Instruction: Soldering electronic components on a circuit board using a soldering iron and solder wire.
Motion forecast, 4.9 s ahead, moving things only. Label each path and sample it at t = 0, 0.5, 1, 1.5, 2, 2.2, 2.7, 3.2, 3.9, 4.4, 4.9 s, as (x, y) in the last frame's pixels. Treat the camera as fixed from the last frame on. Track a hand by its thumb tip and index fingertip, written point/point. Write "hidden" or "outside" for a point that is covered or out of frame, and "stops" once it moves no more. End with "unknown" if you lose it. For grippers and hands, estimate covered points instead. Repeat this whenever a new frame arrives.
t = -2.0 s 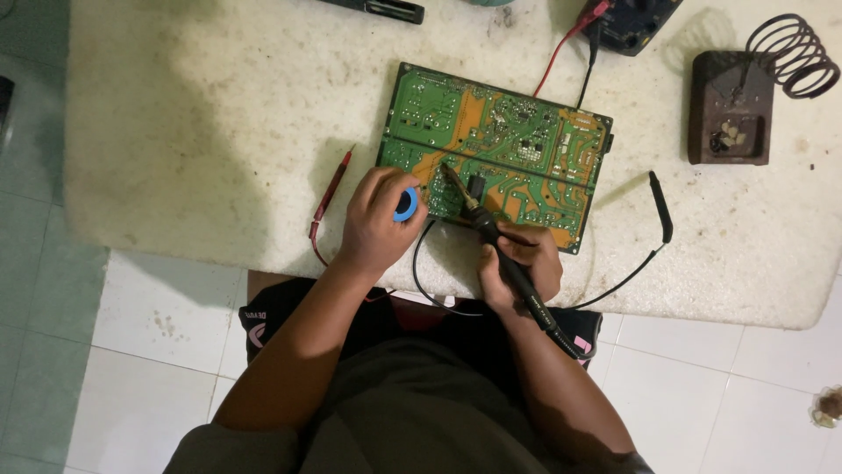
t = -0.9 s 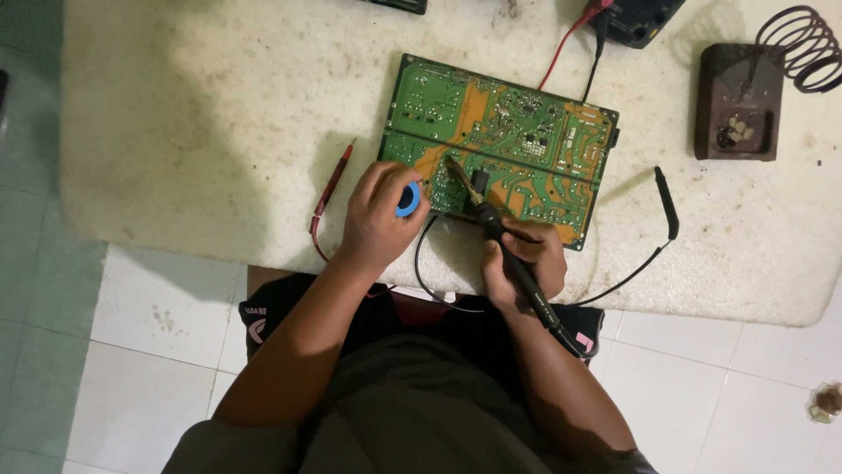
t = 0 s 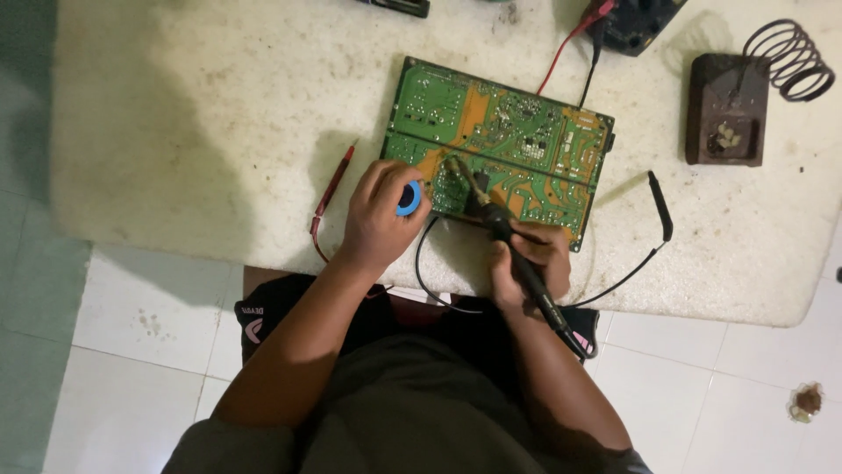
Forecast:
black soldering iron: (520, 258) (505, 240) (500, 243) stops
blue solder wire spool: (408, 198) (405, 179) stops
left hand: (416, 181)/(421, 175) (410, 164)/(417, 157) stops
right hand: (501, 237)/(515, 242) (483, 215)/(496, 223) (481, 216)/(493, 223) (477, 215)/(489, 222) stops

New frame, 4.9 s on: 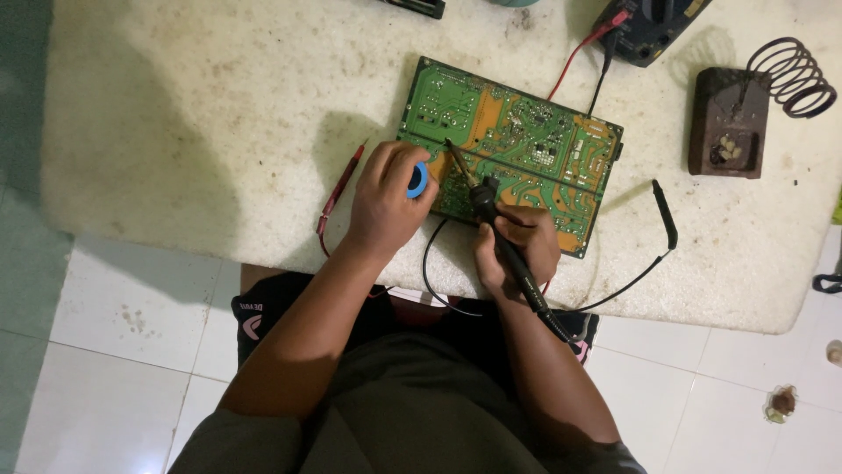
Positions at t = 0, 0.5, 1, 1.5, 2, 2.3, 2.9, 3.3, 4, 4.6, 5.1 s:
black soldering iron: (509, 246) (529, 252) (697, 246) (652, 213) (651, 208) (653, 208) (638, 207) (638, 206) (631, 204) stops
blue solder wire spool: (416, 179) (413, 184) (389, 166) (517, 99) (524, 101) stops
left hand: (419, 163)/(426, 156) (421, 168)/(425, 159) (419, 153)/(403, 142) (527, 115)/(532, 84) (533, 127)/(532, 80) (523, 128)/(543, 77) (511, 122)/(528, 71) stops
right hand: (486, 221)/(499, 227) (511, 235)/(525, 239) (695, 251)/(705, 242) (638, 197)/(656, 201) (645, 200)/(661, 204) (645, 200)/(660, 203) (619, 192)/(634, 200) (616, 188)/(631, 197) (610, 186)/(627, 194) (604, 186)/(622, 195) (601, 187)/(621, 193)

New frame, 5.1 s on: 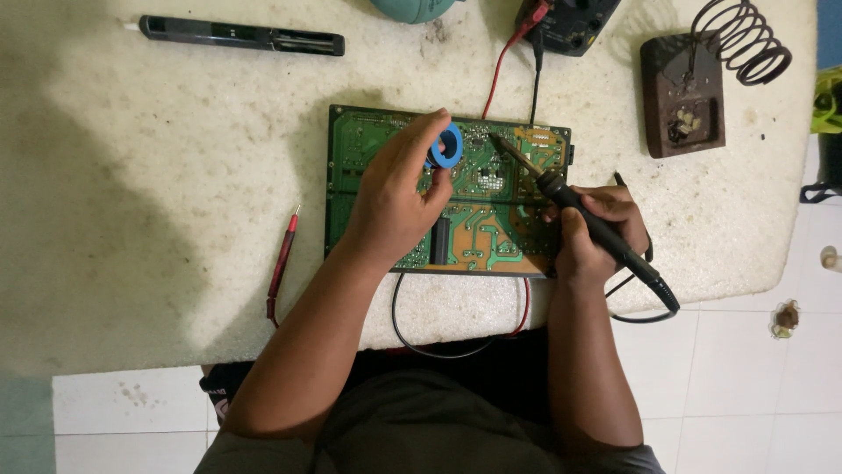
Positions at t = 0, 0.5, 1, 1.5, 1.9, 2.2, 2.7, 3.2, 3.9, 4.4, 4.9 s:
right hand: (555, 205)/(578, 207) (558, 205)/(578, 207) (560, 204)/(581, 206) (559, 205)/(580, 209) (559, 205)/(579, 209) (562, 204)/(582, 207) (572, 207)/(591, 215) (569, 210)/(588, 215) (562, 213)/(582, 216) (555, 210)/(574, 210) (548, 211)/(568, 211)

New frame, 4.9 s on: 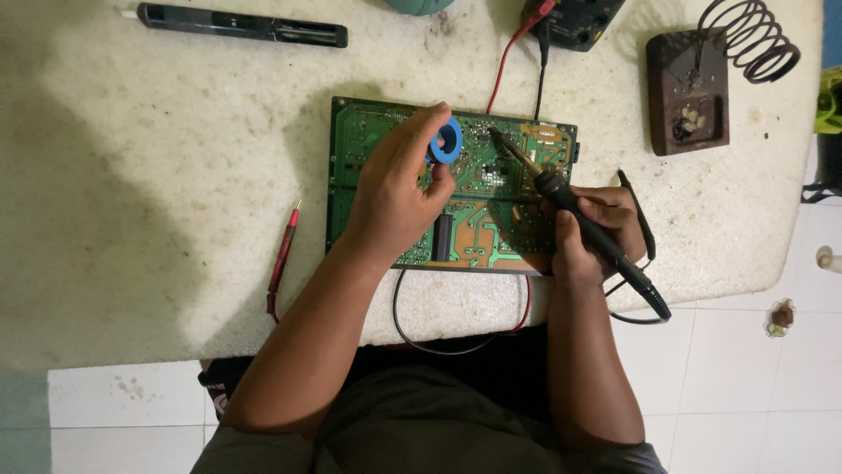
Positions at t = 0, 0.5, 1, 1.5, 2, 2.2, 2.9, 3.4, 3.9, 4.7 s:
black soldering iron: (580, 220) (580, 219) (580, 219) (595, 210) (588, 214) (587, 214) (585, 213) (585, 213) (584, 213) (614, 235)
blue solder wire spool: (445, 140) (444, 140) (444, 140) (446, 135) (447, 138) (447, 138) (447, 137) (447, 137) (447, 138) (410, 132)
left hand: (439, 161)/(447, 109) (439, 161)/(447, 109) (438, 160)/(446, 108) (440, 157)/(445, 106) (443, 158)/(447, 107) (443, 158)/(448, 108) (444, 159)/(449, 109) (442, 158)/(449, 108) (443, 159)/(449, 108) (422, 164)/(399, 103)
right hand: (553, 209)/(573, 209) (555, 206)/(575, 205) (549, 206)/(571, 206) (578, 195)/(597, 204) (566, 201)/(586, 204) (562, 201)/(583, 205) (556, 200)/(577, 202) (560, 200)/(580, 201) (558, 200)/(579, 201) (614, 232)/(617, 226)

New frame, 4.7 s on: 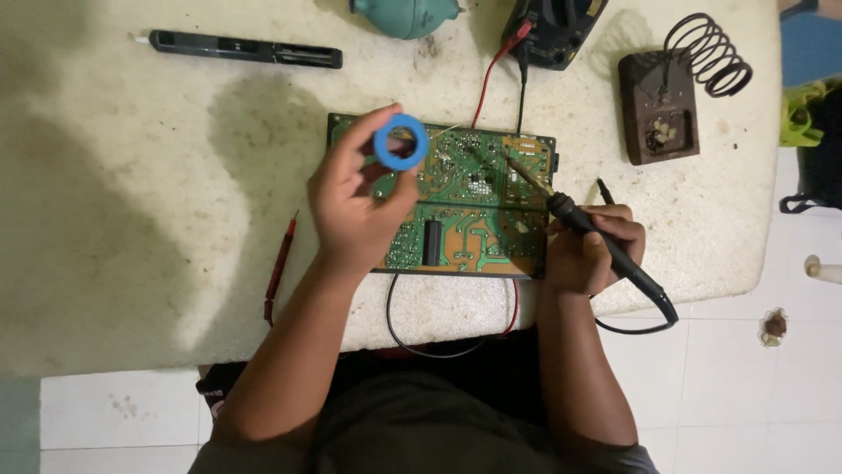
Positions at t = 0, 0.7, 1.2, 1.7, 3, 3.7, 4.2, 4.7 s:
black soldering iron: (593, 238) (590, 251) (598, 264) (595, 264) (537, 260) (534, 260) (528, 265) (525, 264)
blue solder wire spool: (400, 142) (310, 274) (313, 268) (329, 275) (396, 229) (405, 221) stops
left hand: (412, 172)/(389, 116) (318, 272)/(297, 255) (323, 267)/(301, 247) (333, 276)/(321, 257) (396, 237)/(393, 213) (404, 231)/(408, 205) stops
right hand: (593, 235)/(596, 230) (603, 249)/(595, 240) (611, 262)/(600, 254) (608, 259)/(599, 249) (510, 242)/(530, 245) (516, 244)/(531, 251) (506, 247)/(519, 253) (502, 249)/(514, 253)

